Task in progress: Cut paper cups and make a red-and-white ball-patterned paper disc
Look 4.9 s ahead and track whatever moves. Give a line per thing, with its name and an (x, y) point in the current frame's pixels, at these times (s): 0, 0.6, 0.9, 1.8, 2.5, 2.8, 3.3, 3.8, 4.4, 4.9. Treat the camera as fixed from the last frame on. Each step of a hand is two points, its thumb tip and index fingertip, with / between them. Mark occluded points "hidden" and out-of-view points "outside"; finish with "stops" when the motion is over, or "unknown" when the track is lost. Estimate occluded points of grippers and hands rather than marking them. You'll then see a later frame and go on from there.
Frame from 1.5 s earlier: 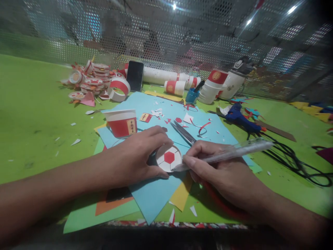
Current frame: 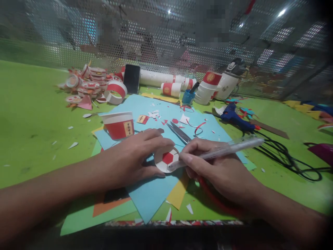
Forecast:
white paper disc with red hexagon: (167, 159) (167, 159) (168, 159) (175, 159) (165, 157) stops
translucent white pen: (216, 153) (215, 155) (214, 155) (225, 152) (241, 140) (219, 151) (218, 156) stops
left hand: (167, 170)/(173, 151) (167, 169)/(172, 152) (168, 169)/(173, 151) (169, 172)/(181, 142) (165, 172)/(168, 146) (165, 173)/(166, 148) (166, 174)/(164, 150) stops
right hand: (181, 156)/(184, 166) (180, 160)/(179, 170) (180, 160)/(181, 169) (182, 149)/(181, 143) (202, 139)/(195, 149) (181, 153)/(183, 159) (179, 159)/(179, 164) stops

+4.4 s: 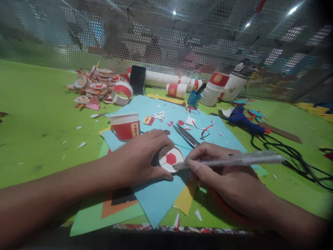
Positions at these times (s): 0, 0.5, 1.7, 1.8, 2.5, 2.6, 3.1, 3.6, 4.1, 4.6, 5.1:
white paper disc with red hexagon: (171, 159) (171, 159) (171, 159) (171, 159) (171, 159) (171, 160) (171, 159) (172, 160) (172, 160) (173, 160) (181, 169)
left hand: (173, 178)/(171, 152) (174, 177)/(171, 152) (173, 178)/(170, 152) (173, 178)/(171, 152) (174, 176)/(171, 153) (174, 177)/(171, 153) (174, 174)/(172, 152) (174, 174)/(174, 152) (174, 174)/(175, 152) (175, 174)/(178, 154) (179, 183)/(194, 158)
right hand: (188, 162)/(189, 170) (189, 162)/(189, 168) (188, 162)/(190, 170) (189, 162)/(190, 170) (190, 163)/(190, 170) (189, 163)/(190, 170) (188, 164)/(190, 172) (190, 166)/(190, 173) (189, 164)/(190, 172) (189, 164)/(190, 173) (195, 152)/(189, 147)

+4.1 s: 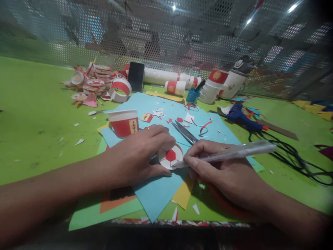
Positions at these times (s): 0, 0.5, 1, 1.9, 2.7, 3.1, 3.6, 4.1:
white paper disc with red hexagon: (170, 156) (171, 157) (179, 165) (179, 163) (171, 159) stops
translucent white pen: (224, 156) (222, 155) (228, 155) (232, 151) (245, 136) (227, 149) (227, 153) (225, 153)
left hand: (172, 169)/(174, 148) (173, 170)/(176, 150) (177, 179)/(192, 154) (176, 180)/(192, 154) (170, 172)/(178, 152) stops
right hand: (188, 160)/(188, 167) (187, 160)/(188, 169) (193, 148)/(187, 143) (189, 150)/(193, 146) (208, 135)/(200, 150) (191, 153)/(192, 160) (190, 158)/(190, 164) (188, 158)/(190, 164)

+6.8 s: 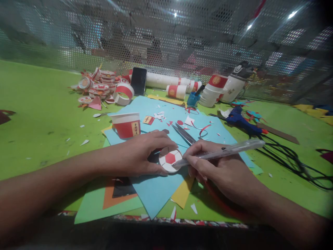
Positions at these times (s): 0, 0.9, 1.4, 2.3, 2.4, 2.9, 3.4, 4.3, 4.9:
white paper disc with red hexagon: (171, 160) (171, 159) (171, 159) (178, 165) (176, 159) (175, 149) (170, 153) stops
translucent white pen: (219, 153) (219, 154) (219, 155) (220, 152) (220, 150) (222, 150) (232, 139) (219, 153) (219, 153)
left hand: (170, 173)/(178, 155) (170, 173)/(179, 155) (169, 172)/(181, 153) (174, 182)/(192, 154) (174, 174)/(188, 149) (174, 165)/(181, 143) (170, 167)/(177, 145) (169, 167)/(179, 148) (169, 169)/(179, 149)
right hand: (188, 159)/(188, 165) (187, 160)/(188, 167) (186, 162)/(188, 169) (191, 155)/(189, 150) (192, 152)/(189, 147) (187, 155)/(190, 148) (207, 133)/(192, 140) (188, 154)/(188, 161) (188, 154)/(189, 162)

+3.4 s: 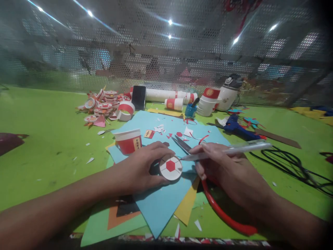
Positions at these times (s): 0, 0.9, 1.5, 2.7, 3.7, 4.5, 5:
translucent white pen: (225, 151) (216, 166) (216, 166) (215, 165) (215, 166) (214, 168) (213, 166)
right hand: (203, 147)/(190, 154) (187, 168)/(188, 175) (187, 168)/(189, 176) (187, 168)/(188, 176) (187, 169)/(187, 176) (187, 173)/(189, 181) (186, 167)/(187, 175)

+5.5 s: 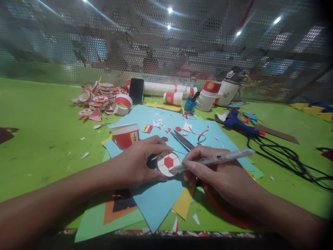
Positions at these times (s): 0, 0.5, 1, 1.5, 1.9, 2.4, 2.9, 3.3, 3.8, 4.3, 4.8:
translucent white pen: (213, 160) (212, 161) (212, 160) (212, 162) (235, 142) (205, 134) (195, 135) (197, 137) (201, 139) stops
left hand: (169, 177)/(178, 157) (168, 178)/(178, 157) (169, 179)/(178, 158) (169, 177)/(177, 158) (168, 174)/(173, 152) (169, 176)/(170, 153) (170, 175)/(173, 143) (199, 144)/(205, 108) unknown
right hand: (186, 165)/(186, 172) (185, 165)/(188, 174) (186, 162)/(187, 171) (186, 167)/(187, 173) (207, 135)/(201, 133) (208, 132)/(203, 113) (206, 132)/(199, 123) (186, 148)/(172, 144) (185, 231)/(161, 222) unknown

